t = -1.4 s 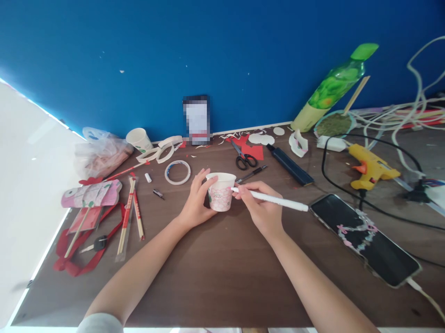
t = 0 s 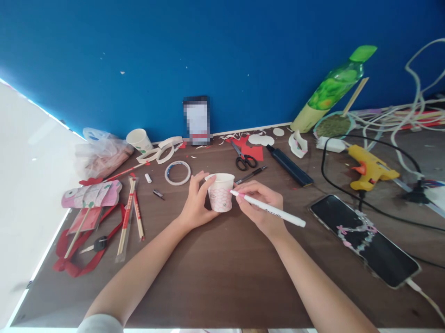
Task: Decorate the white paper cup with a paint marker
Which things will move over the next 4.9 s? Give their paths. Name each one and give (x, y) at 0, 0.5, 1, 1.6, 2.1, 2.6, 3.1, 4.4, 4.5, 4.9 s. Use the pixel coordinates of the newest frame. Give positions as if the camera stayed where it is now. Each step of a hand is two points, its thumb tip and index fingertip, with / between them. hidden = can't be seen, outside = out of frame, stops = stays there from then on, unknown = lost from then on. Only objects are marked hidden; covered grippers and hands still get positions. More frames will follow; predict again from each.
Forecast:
white acrylic paint marker with pink tip: (268, 208) (266, 207) (269, 208) (276, 207) (266, 211) (268, 210) (275, 207) (277, 201) (276, 199) (266, 190)
right hand: (236, 194)/(239, 197) (236, 194)/(238, 195) (236, 193)/(241, 196) (244, 195)/(247, 198) (234, 197)/(238, 201) (236, 195)/(241, 198) (242, 192)/(246, 197) (247, 184)/(248, 195) (247, 185)/(248, 194) (246, 183)/(249, 190)

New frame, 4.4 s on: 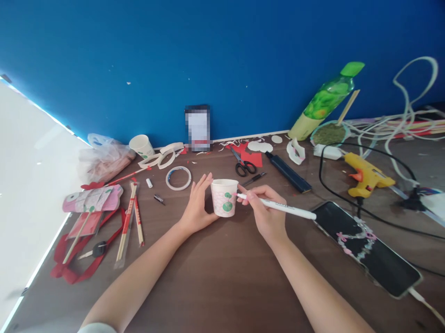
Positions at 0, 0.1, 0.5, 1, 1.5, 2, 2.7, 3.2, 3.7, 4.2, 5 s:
white paper cup with pink and green pattern: (224, 198) (224, 198) (221, 196) (215, 189) (215, 189) (216, 190) (219, 192) (220, 194) (224, 197) stops
white acrylic paint marker with pink tip: (276, 206) (275, 204) (265, 196) (258, 190) (256, 194) (256, 194) (267, 208) (270, 217) (275, 214) (277, 210) (271, 210)
left hand: (223, 210)/(213, 176) (223, 211)/(212, 176) (221, 210)/(210, 177) (217, 202)/(201, 175) (216, 201)/(202, 175) (218, 202)/(206, 176) (220, 205)/(212, 178) (219, 206)/(214, 180) (224, 211)/(218, 181) stops
right hand: (247, 190)/(248, 200) (247, 191)/(248, 200) (246, 188)/(249, 196) (242, 187)/(243, 188) (238, 190)/(238, 193) (236, 189)/(237, 194) (238, 201)/(238, 202) (240, 200)/(241, 197) (241, 199)/(244, 203) (244, 195)/(246, 201) (239, 197)/(242, 200)

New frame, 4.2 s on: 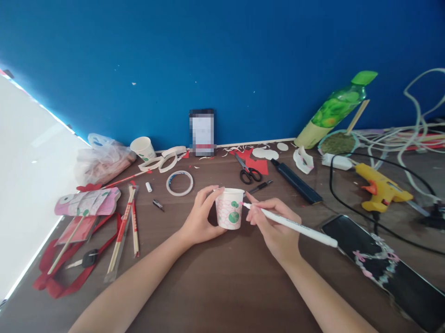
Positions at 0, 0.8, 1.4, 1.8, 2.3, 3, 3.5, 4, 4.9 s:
white acrylic paint marker with pink tip: (290, 224) (282, 224) (285, 226) (290, 222) (285, 229) (281, 229) (283, 229) (291, 227) (292, 226)
right hand: (252, 205)/(254, 212) (246, 207)/(249, 210) (248, 206)/(252, 212) (255, 208)/(257, 213) (250, 209)/(253, 211) (245, 211)/(248, 215) (246, 208)/(251, 214) (254, 208)/(258, 214) (254, 208)/(257, 214)

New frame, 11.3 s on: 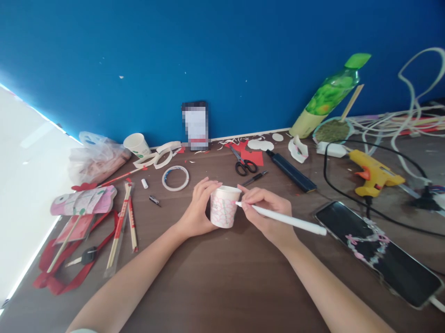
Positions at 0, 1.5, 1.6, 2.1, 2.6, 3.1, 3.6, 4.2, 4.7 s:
white acrylic paint marker with pink tip: (281, 217) (284, 203) (273, 206) (275, 205) (274, 213) (273, 213) (275, 212) (277, 200) (279, 217)
left hand: (230, 221)/(222, 185) (228, 225)/(215, 181) (228, 224)/(215, 181) (227, 219)/(213, 180) (227, 220)/(213, 181) (226, 219)/(214, 182) (227, 219)/(214, 181) (226, 216)/(215, 178) (225, 214)/(216, 183)
right hand: (241, 202)/(247, 210) (247, 196)/(244, 202) (272, 186)/(250, 197) (247, 198)/(246, 195) (242, 202)/(246, 207) (242, 201)/(244, 206) (244, 199)/(248, 206) (255, 193)/(261, 198) (247, 204)/(248, 206)

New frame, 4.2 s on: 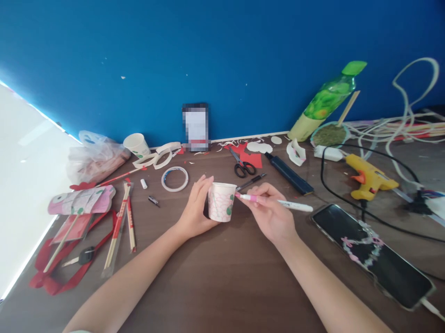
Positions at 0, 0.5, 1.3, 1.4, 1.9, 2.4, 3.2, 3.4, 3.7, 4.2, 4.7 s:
white acrylic paint marker with pink tip: (275, 203) (278, 219) (276, 217) (276, 217) (293, 220) (280, 218) (283, 216) (283, 216) (286, 214) (283, 214) (281, 210)
right hand: (255, 195)/(260, 200) (246, 205)/(247, 208) (244, 203)/(246, 207) (246, 203)/(246, 206) (259, 203)/(259, 208) (249, 203)/(249, 208) (251, 200)/(253, 207) (251, 200)/(254, 207) (256, 201)/(256, 206) stops

